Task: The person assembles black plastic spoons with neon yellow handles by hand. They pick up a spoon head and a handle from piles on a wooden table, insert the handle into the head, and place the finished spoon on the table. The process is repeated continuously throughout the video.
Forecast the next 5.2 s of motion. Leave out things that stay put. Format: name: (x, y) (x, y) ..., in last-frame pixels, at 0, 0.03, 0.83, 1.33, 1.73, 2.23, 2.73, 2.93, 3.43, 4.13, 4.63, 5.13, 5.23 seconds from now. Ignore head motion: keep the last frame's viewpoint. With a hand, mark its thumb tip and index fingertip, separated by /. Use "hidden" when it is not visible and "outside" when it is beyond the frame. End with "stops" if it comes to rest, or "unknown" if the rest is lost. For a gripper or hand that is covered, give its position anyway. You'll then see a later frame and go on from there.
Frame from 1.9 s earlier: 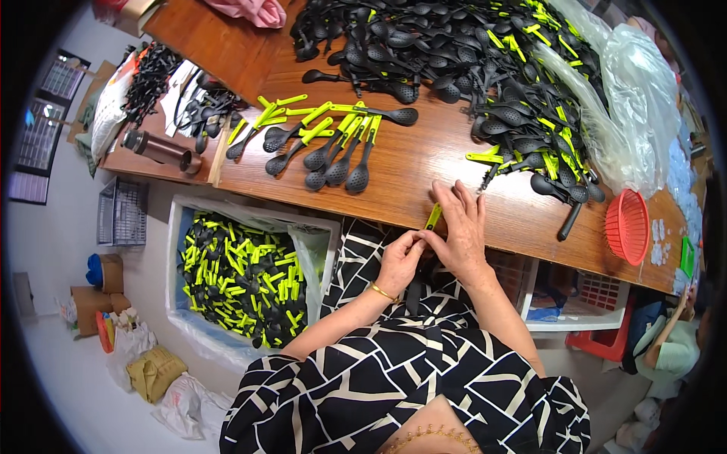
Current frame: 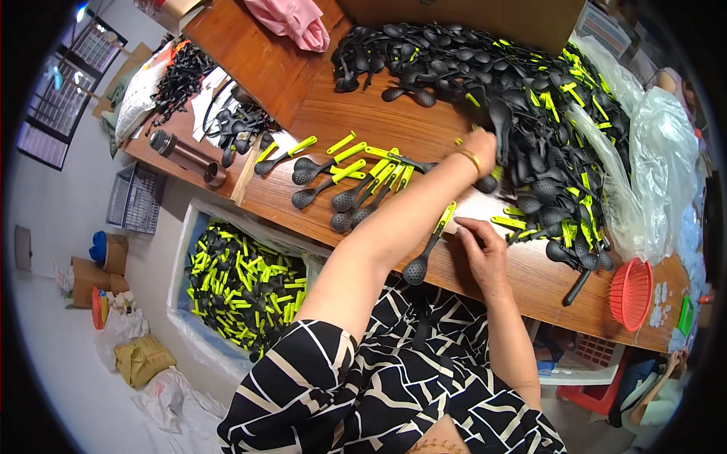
black slotted spoon with yellow handle: (429, 245) (429, 245) (429, 245) (429, 245) (429, 245) (414, 234) hidden hidden hidden hidden hidden hidden hidden
black slotted spoon head: hidden hidden hidden hidden hidden (525, 176) (525, 176) (525, 176) (525, 176) (520, 195) (525, 254) (443, 309) (431, 319)
neon yellow handle: hidden hidden hidden hidden hidden (472, 129) (468, 125) (479, 130) (537, 148) (517, 254) (518, 246) (473, 284) (464, 284)
left hand: (485, 154)/(484, 148) (493, 163)/(492, 157) (274, 136)/(272, 132) (264, 133)/(266, 130) (446, 186)/(456, 176) (430, 226)/(449, 205) (454, 163)/(468, 154) (467, 146)/(471, 146) (477, 145)/(477, 139) (480, 177)/(488, 174) (500, 243)/(506, 233) (452, 292)/(455, 297) (438, 300)/(442, 303)
right hand: (462, 232)/(461, 222) (468, 230)/(466, 220) (495, 212)/(496, 194) (528, 213)/(529, 202) (490, 181)/(486, 170) (547, 158)/(541, 151) (472, 134)/(483, 129) (484, 138)/(489, 134) (539, 151)/(535, 143) (521, 259)/(519, 251) (531, 249)/(525, 235) (476, 289)/(472, 279) (463, 296)/(461, 286)

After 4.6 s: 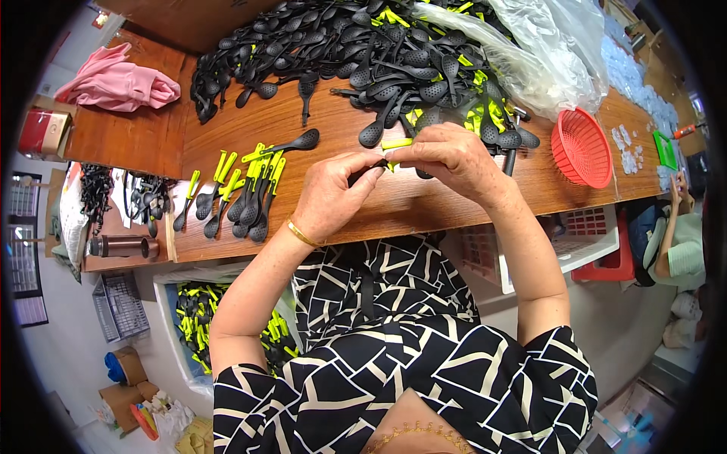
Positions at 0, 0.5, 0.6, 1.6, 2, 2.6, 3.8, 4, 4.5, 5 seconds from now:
black slotted spoon head: (363, 173) (352, 264) (358, 278) (289, 224) (289, 211) stops
neon yellow handle: (392, 166) (375, 225) (372, 228) (277, 179) (277, 168) (277, 168) (277, 168) (277, 168) (277, 168) hidden
black slotted spoon head: (421, 156) (421, 156) (421, 156) (421, 156) (421, 156) (381, 164) (364, 238) (367, 264) (377, 269) (305, 198)
neon yellow handle: hidden hidden hidden hidden (434, 140) (421, 164) (391, 216) (382, 228) (378, 226) (262, 172)
left hand: (376, 172)/(380, 159) (366, 242)/(376, 245) (365, 256)/(373, 255) (293, 218)/(285, 202) (406, 171)/(403, 146) (382, 172)/(381, 166) (374, 232)/(380, 214) (368, 251)/(376, 250) (380, 247)/(390, 245) (300, 210)/(284, 190)
right hand: (413, 160)/(392, 151) (386, 228)/(374, 221) (382, 240)/(372, 232) (438, 145)/(445, 130) (438, 138)/(437, 128) (425, 161)/(424, 150) (405, 210)/(394, 203) (389, 242)/(379, 235) (377, 244)/(364, 204) (427, 163)/(416, 154)

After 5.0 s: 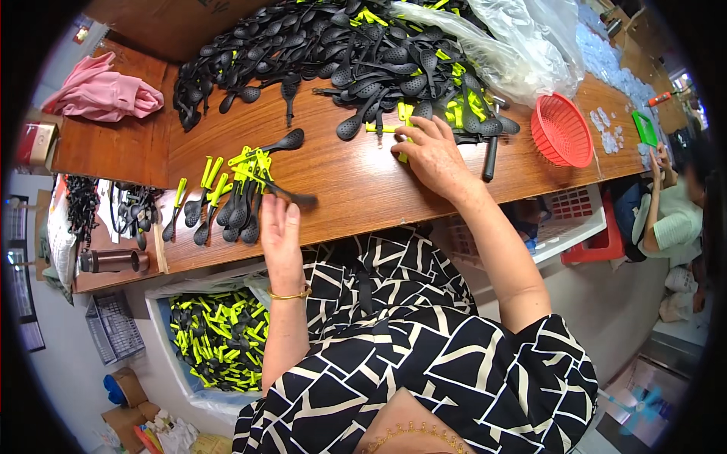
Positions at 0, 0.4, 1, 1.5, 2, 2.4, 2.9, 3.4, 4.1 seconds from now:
black slotted spoon with yellow handle: (270, 148) (270, 148) (270, 148) (270, 148) (270, 148) (270, 148) (267, 134) (274, 127) (274, 127)
black slotted spoon head: (294, 197) (276, 164) (276, 164) (276, 164) (276, 164) (276, 164) hidden hidden hidden
neon yellow handle: (250, 174) (247, 202) (247, 202) (247, 202) (247, 202) (247, 202) hidden hidden hidden
black slotted spoon head: (353, 123) (359, 125) (361, 166) (364, 199) (366, 255) (368, 255) (287, 204) (268, 203) (268, 203)
neon yellow handle: (403, 153) (400, 159) (395, 144) (382, 184) (380, 211) (383, 222) (277, 163) hidden hidden
neon yellow handle: hidden hidden hidden hidden (382, 132) (382, 132) (382, 132) (391, 136) (410, 130)
left hand: (290, 209)/(272, 192) (358, 139)/(359, 120) (366, 172)/(369, 154) (372, 202)/(374, 179) (371, 245)/(377, 240) (374, 244)/(378, 236) (298, 223)/(263, 200) (362, 191)/(362, 179) (367, 115)/(367, 105)
right hand: (411, 155)/(400, 147) (403, 168)/(392, 152) (403, 151)/(398, 141) (393, 183)/(383, 173) (373, 240)/(371, 220) (372, 238)/(359, 188) (312, 144)/(300, 128) (399, 127)/(402, 120) (411, 139)/(413, 131)

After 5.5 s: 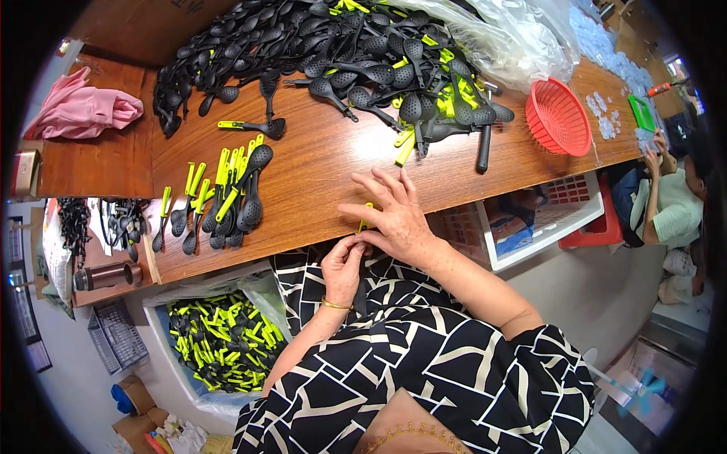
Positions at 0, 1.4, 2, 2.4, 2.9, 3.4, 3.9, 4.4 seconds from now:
black slotted spoon head: (357, 255) (279, 174) stops
neon yellow handle: (366, 216) (233, 171) stops
black slotted spoon head: hidden (358, 192) (349, 233) (353, 238) (355, 254) (353, 259) stops
neon yellow handle: (404, 152) (392, 170) (364, 222) (364, 229) (364, 238) (362, 229) (361, 241) (362, 246)
left hand: (361, 243)/(365, 236) (356, 187)/(360, 184) (350, 242)/(347, 223) (353, 246)/(352, 228) (358, 260)/(358, 239) (350, 253)/(356, 237) (351, 254)/(358, 238) (350, 256)/(361, 244)
right hand: (360, 236)/(347, 210) (397, 169)/(393, 162) (374, 223)/(365, 215) (373, 228)/(367, 220) (373, 239)/(363, 229) (369, 235)/(364, 224) (371, 241)/(367, 231) (373, 244)/(367, 236)

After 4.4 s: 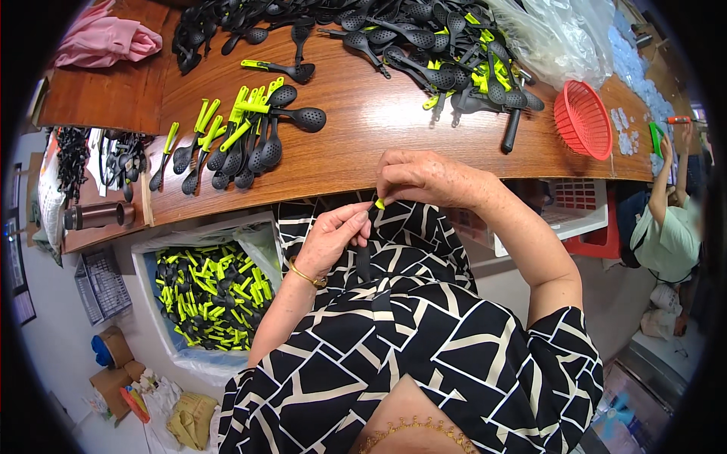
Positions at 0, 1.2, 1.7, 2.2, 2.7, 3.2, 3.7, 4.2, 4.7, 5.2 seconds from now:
black slotted spoon head: (363, 225) (356, 217) (364, 223) (360, 229) (293, 140) (289, 135) stops
neon yellow handle: (379, 203) (362, 180) (364, 176) (363, 170) hidden hidden hidden hidden hidden hidden
black slotted spoon head: hidden hidden hidden hidden hidden (369, 157) (381, 161) (370, 164) (352, 164) (357, 163)
neon yellow handle: hidden hidden hidden hidden (431, 70) (225, 59) stops
neon yellow handle: hidden hidden hidden hidden (433, 101) (435, 100) (410, 106) (406, 116) (401, 134) (401, 134)
neon yellow handle: hidden hidden hidden hidden hidden hidden (431, 72) (431, 72) (431, 72) (410, 83)
left hand: (362, 215)/(373, 204) (361, 209)/(362, 203) (368, 203)/(371, 198) (363, 206)/(365, 191) (299, 144)/(271, 116) (373, 139)/(380, 130) (385, 149)/(393, 136) (373, 150)/(380, 140) (355, 148)/(361, 146) (360, 151)/(367, 144)
right hand: (390, 203)/(386, 194) (376, 189)/(369, 187) (364, 195)/(356, 157) (375, 182)/(366, 139) (441, 83)/(440, 68) (446, 105)/(442, 96) (408, 116)/(403, 103) (401, 125)/(402, 93) (421, 106)/(417, 91) (409, 78)/(405, 72)

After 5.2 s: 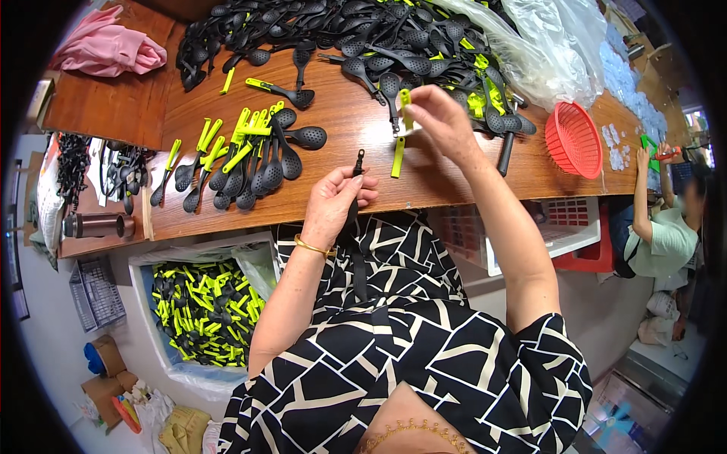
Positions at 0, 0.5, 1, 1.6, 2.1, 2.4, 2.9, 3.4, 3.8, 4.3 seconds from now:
black slotted spoon head: (354, 187) (360, 189) (331, 186) (329, 185) (330, 185) (334, 183) (347, 182) (351, 194) (351, 232) (350, 229)
neon yellow handle: (407, 110) (390, 144) (397, 145) (405, 145) stops
neon yellow handle: hidden hidden hidden (416, 91) (415, 109) (405, 112) (361, 163) (369, 177) (368, 217) (364, 212)
left hand: (358, 176)/(365, 169) (364, 179)/(370, 171) (332, 175)/(337, 167) (331, 177)/(337, 171) (333, 176)/(339, 171) (337, 175)/(344, 169) (354, 178)/(361, 166) (359, 193)/(364, 180) (360, 231)/(368, 223) (361, 224)/(366, 212)
right hand: (405, 105)/(402, 100) (392, 136)/(387, 131) (361, 120)/(357, 106) (424, 98)/(418, 95) (426, 111)/(423, 108) (405, 115)/(407, 109) (373, 161)/(368, 153) (374, 178)/(372, 169) (374, 219)/(372, 209) (371, 208)/(362, 192)

